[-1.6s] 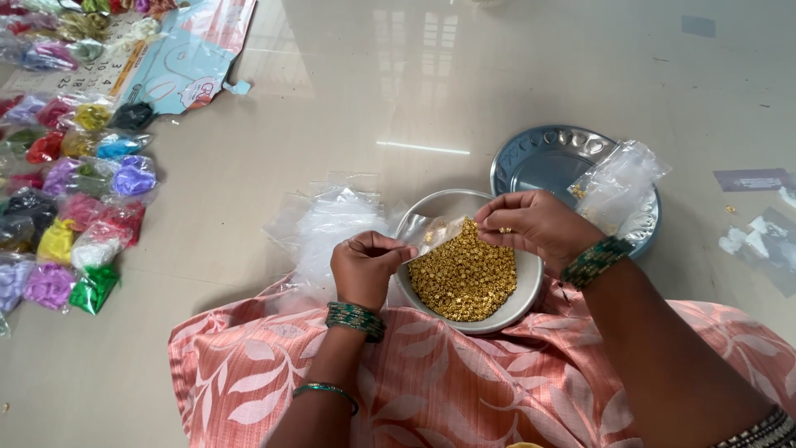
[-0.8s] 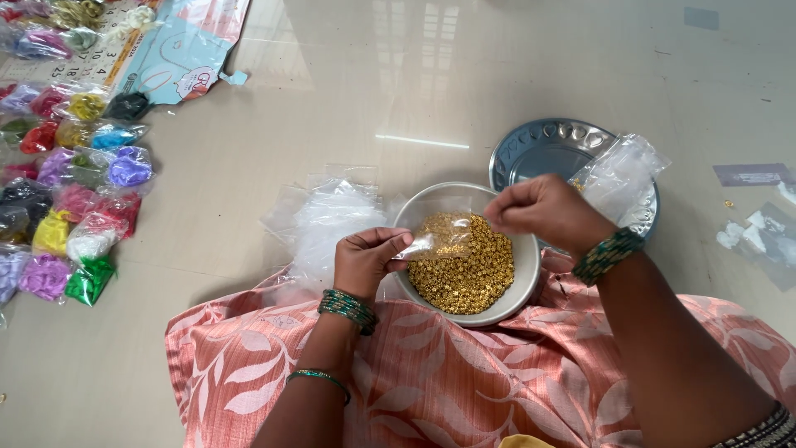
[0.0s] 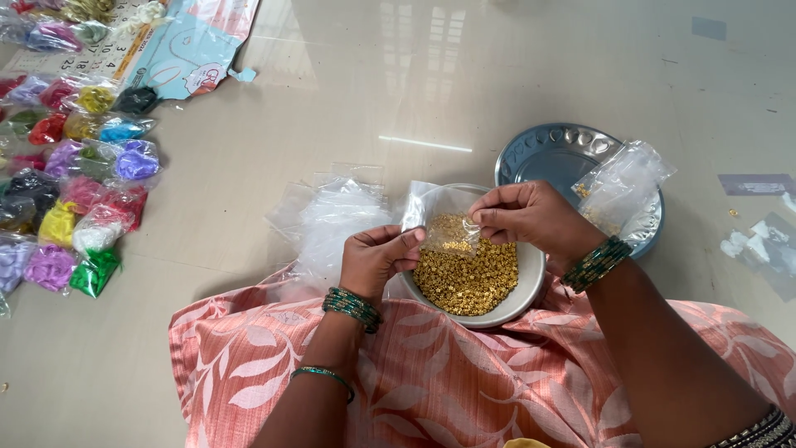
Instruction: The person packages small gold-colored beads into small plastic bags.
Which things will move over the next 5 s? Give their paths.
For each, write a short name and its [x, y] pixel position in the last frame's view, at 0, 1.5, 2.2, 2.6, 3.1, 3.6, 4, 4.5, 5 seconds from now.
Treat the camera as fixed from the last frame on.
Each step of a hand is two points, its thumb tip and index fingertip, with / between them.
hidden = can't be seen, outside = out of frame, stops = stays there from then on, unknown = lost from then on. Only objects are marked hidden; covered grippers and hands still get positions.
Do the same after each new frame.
small clear plastic bag: [442, 218] [432, 209] [435, 212] [437, 216] [486, 216] [622, 202] [596, 212] [608, 207] [608, 207]
left hand: [417, 233]/[414, 231] [443, 254]/[445, 246] [442, 249]/[443, 247] [441, 251]/[442, 250] [438, 256]/[439, 248] [428, 257]/[428, 248] [432, 256]/[431, 247] [427, 260]/[424, 248] [420, 250]/[412, 254]
right hand: [480, 215]/[473, 217] [453, 243]/[450, 242] [465, 247]/[464, 243] [482, 233]/[483, 232] [520, 218]/[519, 214] [641, 218]/[643, 213] [599, 219]/[595, 211] [596, 224]/[591, 217] [585, 179]/[582, 174]

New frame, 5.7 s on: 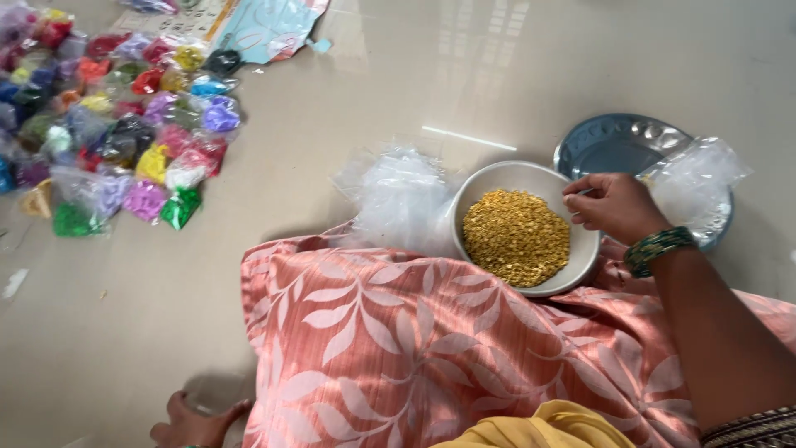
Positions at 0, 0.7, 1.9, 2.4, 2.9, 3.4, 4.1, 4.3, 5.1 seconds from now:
small clear plastic bag: hidden [390, 168] [529, 300] [507, 231] [508, 211] [502, 191] [494, 198] stops
left hand: [243, 408]/[173, 399] [388, 201]/[375, 162] [487, 232]/[484, 213] [485, 227]/[489, 219] [500, 218]/[494, 214] [493, 202]/[491, 199] [482, 213]/[475, 212] [485, 215]/[476, 215] [477, 198]/[481, 199]
right hand: [569, 198]/[567, 197] [533, 208]/[528, 204] [510, 292]/[505, 277] [511, 223]/[506, 224] [513, 222]/[509, 219] [513, 226]/[513, 227] [527, 206]/[524, 201] [520, 195]/[513, 186] [550, 178]/[540, 176]

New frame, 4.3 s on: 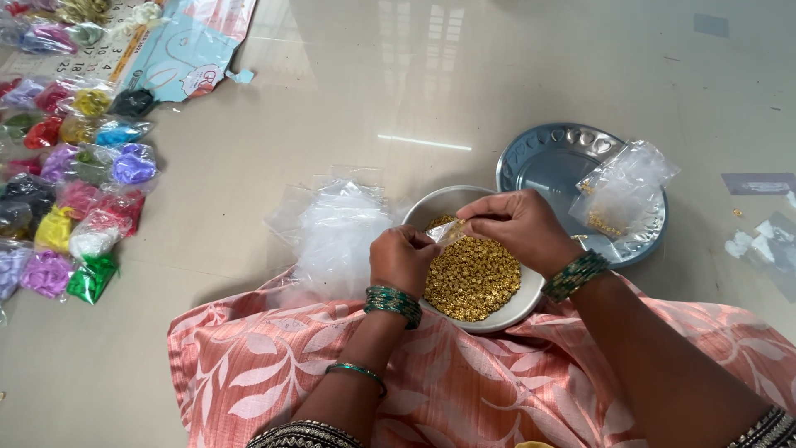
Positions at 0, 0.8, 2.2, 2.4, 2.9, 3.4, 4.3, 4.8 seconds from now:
small clear plastic bag: [446, 231] [443, 225] [454, 232] [446, 230] [462, 217] [464, 223] [605, 210] [596, 217]
left hand: [438, 247]/[429, 247] [428, 228]/[433, 228] [439, 239]/[434, 237] [434, 232]/[435, 230] [438, 229]/[443, 237] [440, 233]/[444, 235] [442, 249]/[441, 239] [442, 246]/[443, 239]
right hand: [469, 226]/[461, 217] [498, 206]/[488, 203] [472, 214]/[463, 207] [490, 197]/[483, 191] [476, 207]/[473, 209] [470, 210]/[467, 207] [623, 208]/[626, 207] [599, 232]/[593, 226]

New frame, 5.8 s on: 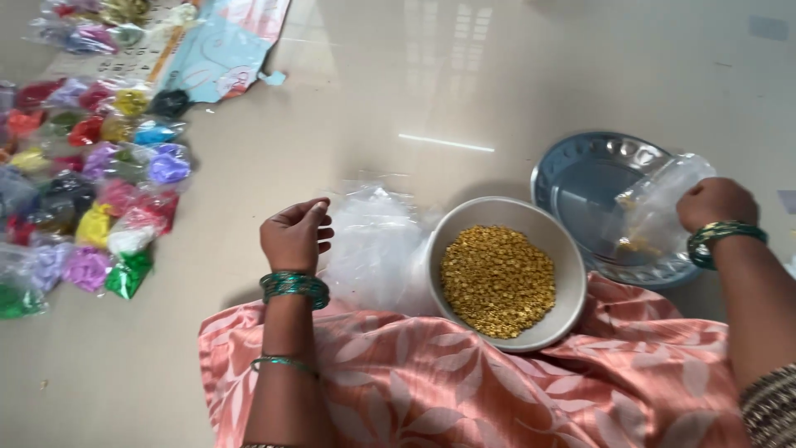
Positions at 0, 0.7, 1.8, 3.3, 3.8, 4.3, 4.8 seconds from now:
small clear plastic bag: hidden hidden [471, 266] [480, 241] [475, 234] [472, 235] [476, 241]
left hand: [322, 203]/[326, 202] [396, 251]/[378, 243] [457, 252]/[456, 238] [464, 258]/[463, 251] [452, 251]/[440, 256] [453, 253]/[435, 256] [456, 257]/[440, 257]
right hand: [683, 200]/[681, 203] [564, 201]/[560, 192] [485, 241]/[476, 235] [505, 230]/[495, 207] [485, 292]/[499, 280] [484, 285]/[482, 281] [510, 227]/[502, 220]

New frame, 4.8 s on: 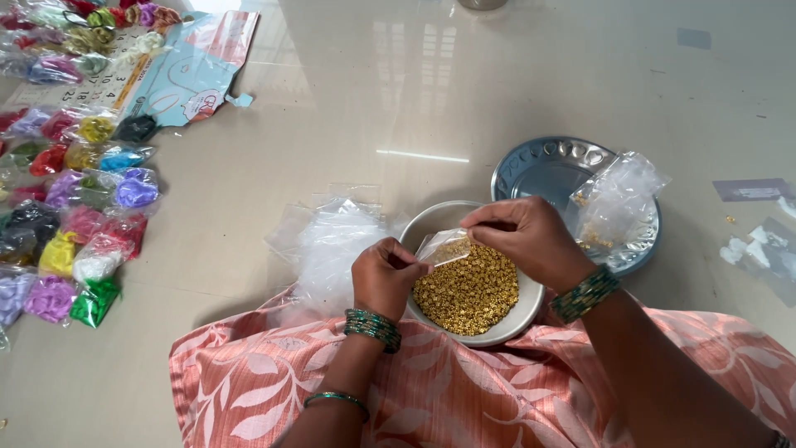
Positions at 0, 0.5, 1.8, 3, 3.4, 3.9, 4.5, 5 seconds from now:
small clear plastic bag: [444, 248] [447, 246] [441, 243] [442, 254] [542, 226] [602, 220] stops
left hand: [428, 265]/[412, 266] [417, 253]/[416, 252] [421, 252]/[410, 254] [412, 244]/[414, 244] [408, 246]/[411, 246] [412, 250]/[414, 248] stops
right hand: [473, 232]/[466, 226] [490, 204]/[482, 198] [472, 225]/[462, 226] [466, 231]/[460, 224] [579, 207]/[573, 209] [616, 220]/[613, 216] [624, 222]/[625, 219] [625, 207]/[630, 200]

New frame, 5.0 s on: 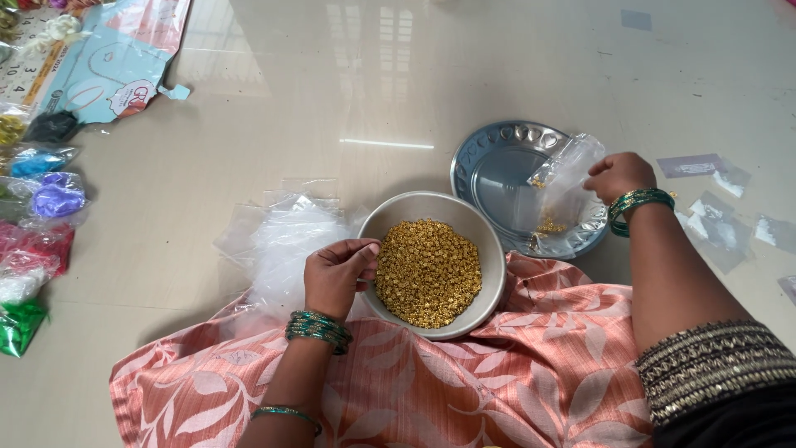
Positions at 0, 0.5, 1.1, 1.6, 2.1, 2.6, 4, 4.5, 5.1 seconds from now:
small clear plastic bag: [558, 199] [558, 199] [558, 199] [548, 208] [449, 202] [383, 223] [392, 224] [393, 227] [394, 232]
left hand: [372, 247]/[376, 246] [373, 247]/[377, 245] [376, 249]/[380, 247] [375, 250]/[379, 248] [390, 254]/[391, 244] [374, 241]/[381, 237] [376, 240]/[382, 237] [377, 243]/[383, 240] [381, 247]/[386, 246]
right hand: [581, 188]/[585, 181] [550, 199]/[543, 196] [553, 216]/[558, 196] [557, 217]/[559, 210] [495, 194]/[496, 186] [426, 232]/[427, 227] [415, 236]/[415, 237] [410, 238]/[414, 244] [406, 246]/[411, 249]

